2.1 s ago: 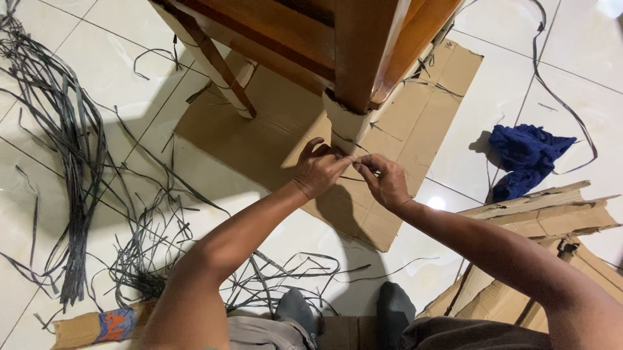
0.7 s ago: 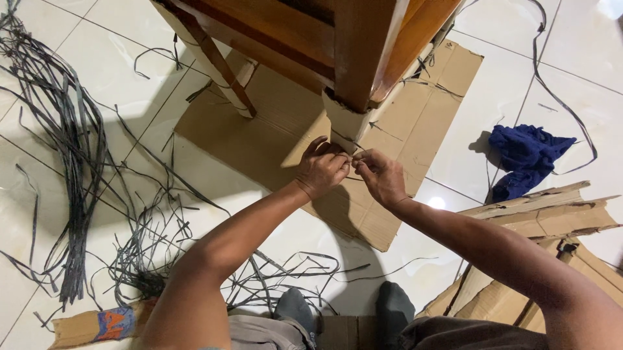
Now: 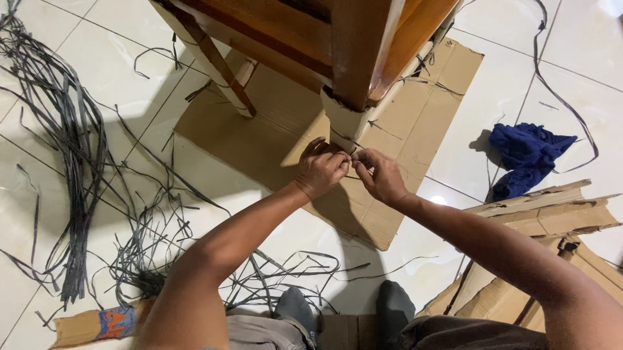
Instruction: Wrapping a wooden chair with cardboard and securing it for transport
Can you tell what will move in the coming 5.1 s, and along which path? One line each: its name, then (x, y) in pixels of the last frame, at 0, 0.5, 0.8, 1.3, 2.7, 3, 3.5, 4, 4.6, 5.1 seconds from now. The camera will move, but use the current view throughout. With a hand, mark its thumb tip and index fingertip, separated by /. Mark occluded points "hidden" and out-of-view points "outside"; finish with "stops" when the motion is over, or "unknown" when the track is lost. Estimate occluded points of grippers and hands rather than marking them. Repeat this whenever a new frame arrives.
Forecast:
short black plastic string: (353, 178) (353, 178) (353, 178) (353, 178) (353, 178) (337, 192) (345, 198) (340, 190) (345, 180) (344, 181)
left hand: (344, 157)/(343, 159) (344, 163)/(341, 167) (343, 163)/(344, 166) (339, 157)/(331, 169) (319, 195)/(322, 189) (325, 202)/(337, 186) (321, 200)/(316, 203) (332, 187)/(329, 192) (322, 175)/(319, 181) (319, 180)/(318, 177)
right hand: (357, 165)/(354, 159) (354, 168)/(350, 164) (350, 167)/(349, 164) (362, 164)/(363, 161) (368, 198)/(362, 189) (357, 207)/(350, 206) (378, 197)/(378, 198) (351, 190)/(348, 188) (376, 184)/(378, 187) (374, 189)/(369, 179)

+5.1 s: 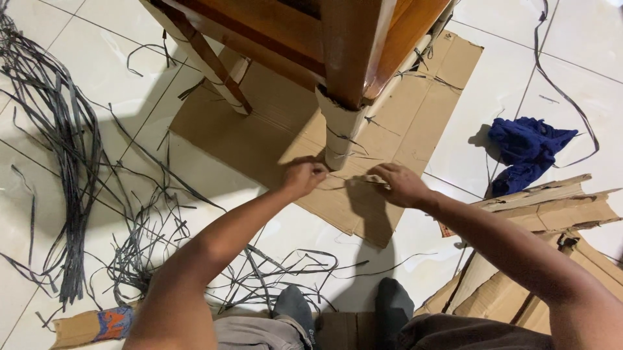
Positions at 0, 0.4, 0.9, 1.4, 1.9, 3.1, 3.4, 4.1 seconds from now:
short black plastic string: (349, 178) (346, 177) (355, 160) (356, 166) (359, 167) (345, 182) stops
left hand: (322, 178)/(321, 175) (328, 176)/(323, 181) (329, 155)/(331, 155) (330, 151)/(331, 156) (308, 178)/(308, 180) (348, 189)/(345, 186) (346, 191)/(344, 186) (343, 194)/(343, 188)
right hand: (377, 187)/(372, 176) (359, 184)/(363, 189) (370, 158)/(370, 161) (352, 160)/(355, 165) (372, 181)/(373, 188) (347, 200)/(347, 200) (353, 181)/(351, 178) (347, 186)/(345, 176)

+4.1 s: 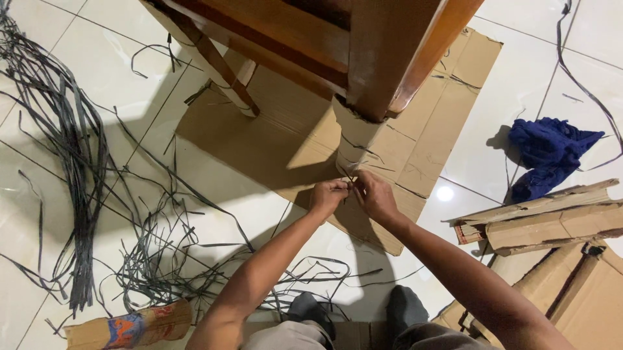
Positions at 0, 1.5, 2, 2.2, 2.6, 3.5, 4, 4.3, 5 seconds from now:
short black plastic string: (351, 181) (353, 178) (353, 179) (352, 179) (352, 174) (352, 168) stops
left hand: (349, 194)/(349, 187) (350, 177)/(347, 181) (352, 190)/(349, 177) (346, 186)/(348, 179) (338, 179)/(338, 184) (341, 174)/(341, 180) (344, 177)/(345, 181) (329, 171)/(327, 178) (330, 178)/(335, 178)
right hand: (353, 188)/(351, 177) (355, 184)/(357, 179) (354, 187)/(352, 181) (355, 187)/(354, 181) (367, 176)/(366, 175) (364, 161)/(360, 163) (366, 161)/(360, 164) (366, 180)/(362, 178) (363, 165)/(363, 167)

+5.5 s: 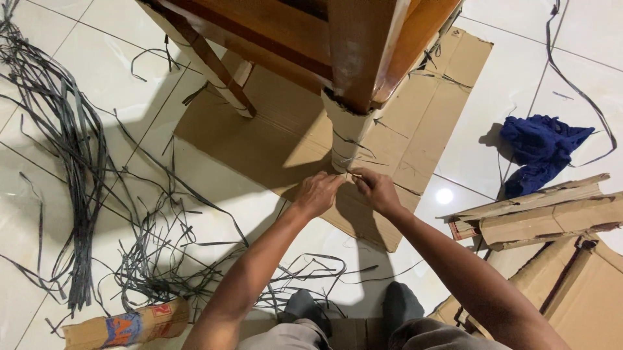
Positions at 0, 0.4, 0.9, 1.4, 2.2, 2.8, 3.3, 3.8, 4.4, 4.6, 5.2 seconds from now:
left hand: (334, 184)/(340, 182) (337, 182)/(345, 179) (345, 178)/(342, 179) (342, 177)/(342, 183) (343, 174)/(343, 181) (346, 175)/(343, 181) (345, 176)/(343, 180) (345, 177)/(345, 180) (345, 178)/(346, 176) (345, 175)/(347, 171) (340, 173)/(341, 182)

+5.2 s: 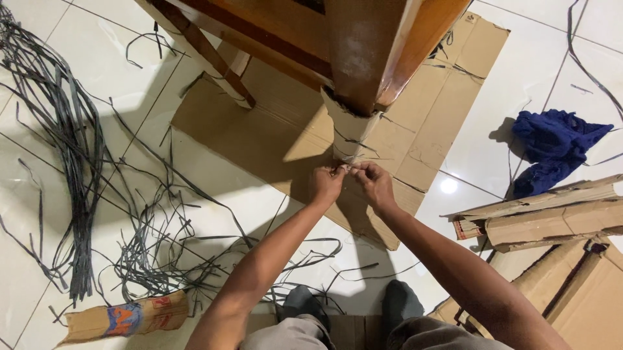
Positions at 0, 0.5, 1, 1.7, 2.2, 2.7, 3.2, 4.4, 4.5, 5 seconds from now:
wooden chair: (324, 44) (324, 44) (324, 44) (324, 44) (324, 44) outside outside outside outside (298, 5)
large flat cardboard sheet: (329, 124) (329, 124) (329, 124) (329, 124) (329, 124) (329, 124) (329, 124) (301, 117) (303, 117) (305, 149)
short black plastic string: (349, 167) (351, 168) (349, 176) (345, 167) (344, 188) hidden hidden hidden hidden hidden
left hand: (339, 169)/(340, 179) (335, 170)/(333, 179) (335, 169)/(331, 179) (316, 147)/(317, 144) (305, 121)/(259, 80) (397, 71)/(281, 38) (329, 64)/(326, 55) (215, 73)/(234, 111) (211, 73)/(223, 103) (132, 63)/(142, 77)
right hand: (354, 169)/(353, 170) (362, 168)/(365, 164) (358, 182)/(359, 182) (366, 187)/(366, 185) (414, 124)/(411, 121) (376, 83)/(377, 88) (342, 72)/(343, 65) outside outside (464, 22)/(468, 14)

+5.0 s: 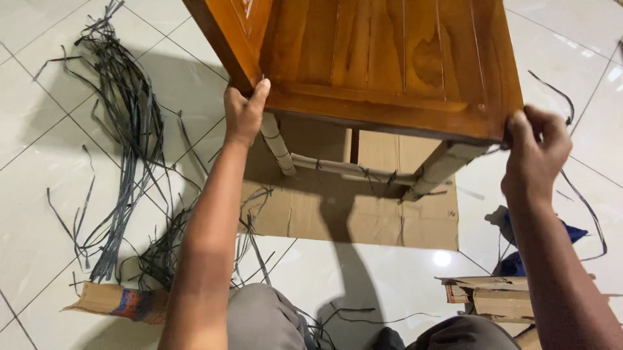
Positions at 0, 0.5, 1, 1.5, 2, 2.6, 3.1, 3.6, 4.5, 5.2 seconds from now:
wooden chair: (375, 68) (389, 79) (377, 85) (378, 86) (385, 91) (356, 94) stops
large flat cardboard sheet: (350, 180) (350, 196) (344, 200) (340, 194) (383, 208) stops
left hand: (264, 83)/(265, 94) (338, 126)/(288, 123) (341, 127)/(287, 115) (278, 89)/(244, 72) (355, 137)/(341, 109) (478, 287)/(475, 281) outside outside outside outside
right hand: (517, 116)/(520, 111) (508, 137)/(493, 132) (484, 148)/(477, 155) (366, 179)/(369, 177) (385, 196)/(381, 186) (463, 189)/(436, 197) (490, 344)/(489, 336) outside outside outside

